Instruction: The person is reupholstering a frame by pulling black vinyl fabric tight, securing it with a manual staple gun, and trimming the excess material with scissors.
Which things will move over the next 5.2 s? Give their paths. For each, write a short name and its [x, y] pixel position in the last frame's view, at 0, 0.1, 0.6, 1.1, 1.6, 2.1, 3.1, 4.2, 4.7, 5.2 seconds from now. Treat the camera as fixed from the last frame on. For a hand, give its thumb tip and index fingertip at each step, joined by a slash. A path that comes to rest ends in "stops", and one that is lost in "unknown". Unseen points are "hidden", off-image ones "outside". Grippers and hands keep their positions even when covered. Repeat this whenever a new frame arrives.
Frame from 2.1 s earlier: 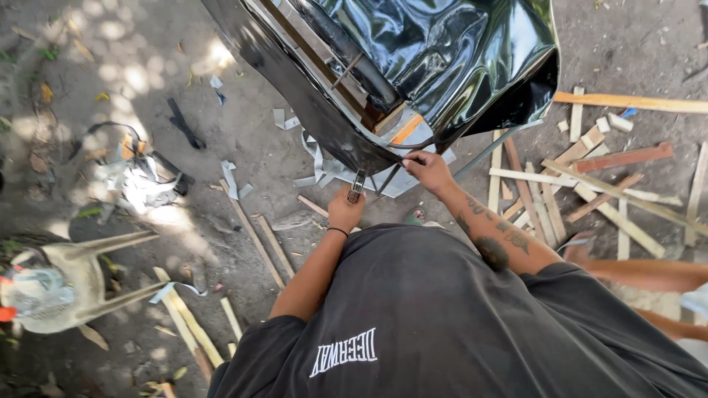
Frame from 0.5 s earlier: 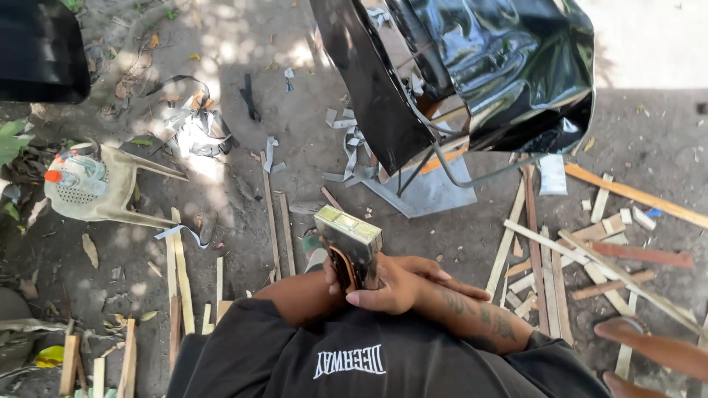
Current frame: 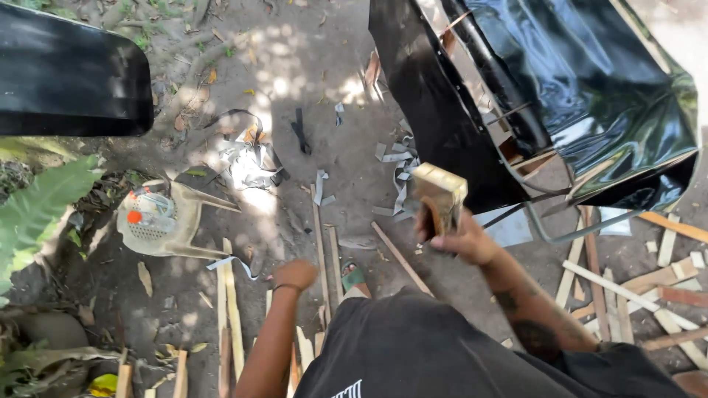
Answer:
metal staple gun: [440, 199] [449, 185] [534, 153] [577, 45] [562, 19] [563, 29] stops
left hand: [323, 263]/[320, 268] [261, 287]/[258, 291] [282, 305]/[284, 307] [261, 241]/[264, 245] [288, 108]/[289, 116] outside/[331, 3] outside outside outside outside
right hand: [425, 246]/[418, 227] [436, 216]/[434, 196] [507, 166]/[528, 147] [551, 67]/[590, 48] [540, 30]/[573, 12] outside outside outside outside outside

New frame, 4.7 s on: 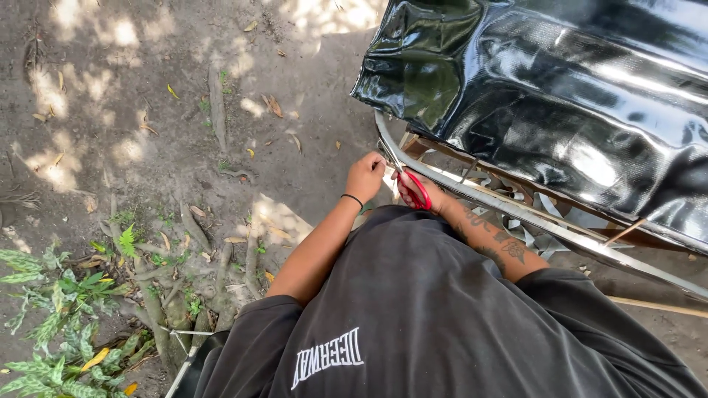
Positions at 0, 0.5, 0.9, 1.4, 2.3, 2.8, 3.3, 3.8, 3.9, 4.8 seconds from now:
red-handled scissors: [405, 178] [418, 205] [471, 262] [455, 325] outside outside outside outside outside outside
left hand: [381, 164]/[384, 168] [311, 189]/[311, 187] [293, 263]/[291, 270] [312, 148]/[313, 151] [441, 251]/[435, 249] [526, 271]/[519, 270] [536, 249]/[525, 246] [577, 290]/[569, 285] [616, 305]/[608, 301] outside
right hand: [400, 169]/[397, 183] [406, 209]/[408, 200] [462, 258]/[461, 253] [450, 315]/[454, 315] outside outside outside outside outside outside

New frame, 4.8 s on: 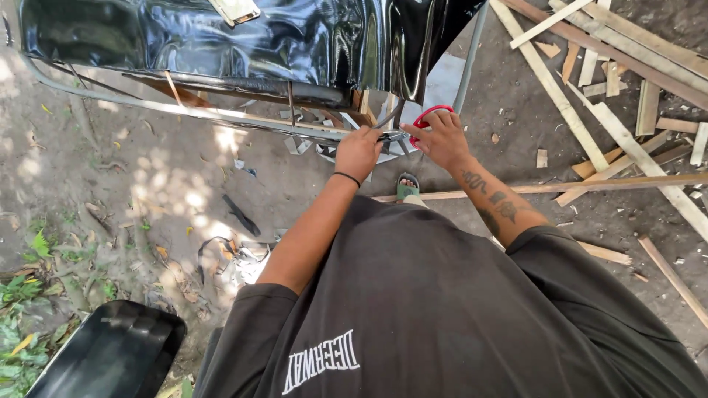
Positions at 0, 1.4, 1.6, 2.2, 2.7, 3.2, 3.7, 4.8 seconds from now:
red-handled scissors: [418, 129] [410, 132] [409, 132] [406, 133] [404, 134] [398, 135] [390, 132] [411, 137]
left hand: [382, 142]/[380, 133] [388, 150]/[386, 138] [392, 162]/[388, 138] [389, 158]/[389, 134] [389, 159]/[389, 136] [390, 159]/[390, 136] [389, 164]/[390, 141] [362, 191]/[361, 190]
right hand: [415, 140]/[403, 125] [410, 142]/[399, 127] [410, 140]/[398, 126] [405, 141]/[392, 126] [400, 143]/[389, 128] [397, 145]/[387, 130] [386, 145]/[375, 130] [411, 146]/[403, 122]

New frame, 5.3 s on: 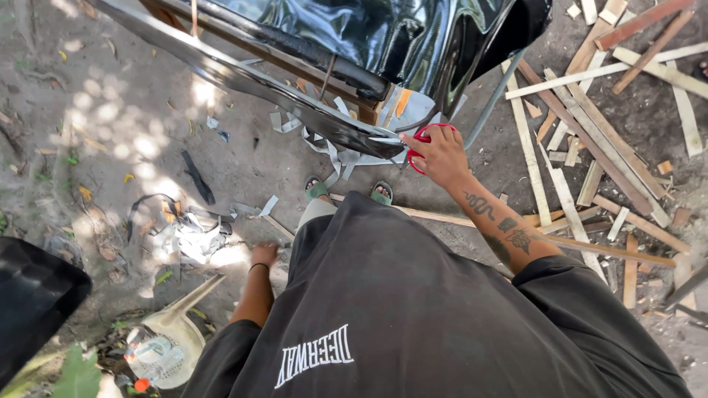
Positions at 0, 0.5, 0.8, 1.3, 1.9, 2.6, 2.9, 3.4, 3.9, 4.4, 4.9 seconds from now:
red-handled scissors: [413, 145] [403, 141] [404, 142] [391, 137] [391, 139] [391, 139] [395, 137] [391, 138] [383, 135] [380, 141] [373, 136]
left hand: [282, 240]/[274, 239] [279, 214]/[277, 212] [287, 207]/[286, 205] [265, 203]/[266, 203] [262, 171]/[262, 183] [249, 373]/[284, 367] [285, 351]/[309, 353] [263, 268]/[248, 273] [264, 219]/[256, 228] [256, 230]/[254, 235] [259, 218]/[259, 223]
right hand: [413, 155]/[404, 135] [405, 151]/[393, 130] [409, 152]/[396, 132] [394, 148]/[384, 127] [394, 150]/[384, 130] [396, 143]/[382, 127] [397, 146]/[382, 127] [392, 146]/[379, 127] [383, 147]/[373, 125] [381, 152]/[373, 128] [373, 148]/[364, 124]

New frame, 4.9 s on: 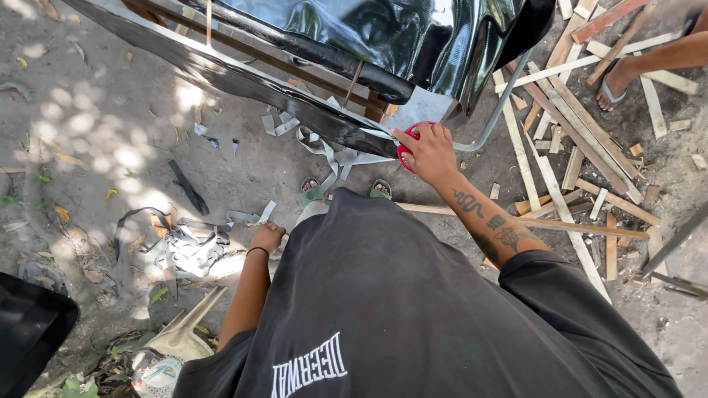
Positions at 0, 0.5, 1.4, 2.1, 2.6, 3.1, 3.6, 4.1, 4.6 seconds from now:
red-handled scissors: [403, 142] [403, 145] [426, 148] [412, 141] [402, 138] [436, 146] [399, 136] [405, 140] [408, 139]
strip of excess black vinyl: hidden hidden [388, 127] [386, 127] [382, 124] [373, 117] [376, 117] [366, 116] [365, 114]
left hand: [282, 229]/[280, 234] [298, 208]/[294, 210] [383, 119]/[379, 116] [384, 122]/[380, 121] [379, 120]/[375, 121] [368, 108]/[366, 110] [373, 115]/[372, 115] [363, 110]/[363, 111] [363, 111]/[364, 113]
right hand: [402, 153]/[394, 131] [403, 156]/[394, 132] [427, 161]/[421, 137] [412, 154]/[404, 130] [402, 151]/[393, 127] [430, 159]/[427, 131] [399, 150]/[388, 126] [405, 151]/[398, 125] [407, 155]/[402, 126]

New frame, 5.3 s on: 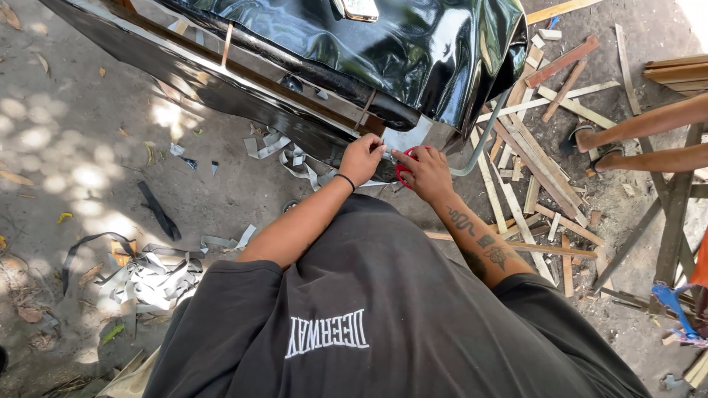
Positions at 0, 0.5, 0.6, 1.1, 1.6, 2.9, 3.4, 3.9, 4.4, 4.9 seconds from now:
red-handled scissors: [402, 163] [393, 163] [391, 162] [378, 154] [356, 142] [367, 148] [339, 134] [332, 133] [317, 124] [302, 119]
strip of excess black vinyl: [384, 148] [383, 158] [383, 159] [375, 164] [368, 167] [317, 130] [325, 133] [322, 140] [318, 144] [313, 147]
left hand: [384, 146]/[384, 148] [388, 160]/[387, 159] [387, 160]/[387, 160] [383, 164]/[383, 163] [377, 168]/[377, 169] [322, 134]/[320, 140] [326, 137]/[331, 146] [322, 138]/[323, 150] [317, 142]/[318, 153] [312, 144]/[312, 154]
right hand: [401, 174]/[395, 151] [390, 175]/[388, 155] [388, 175]/[387, 155] [379, 166]/[373, 146] [365, 158]/[351, 131] [366, 162]/[364, 136] [340, 150]/[332, 127] [335, 145]/[323, 122] [319, 135]/[310, 113] [298, 128]/[293, 106]

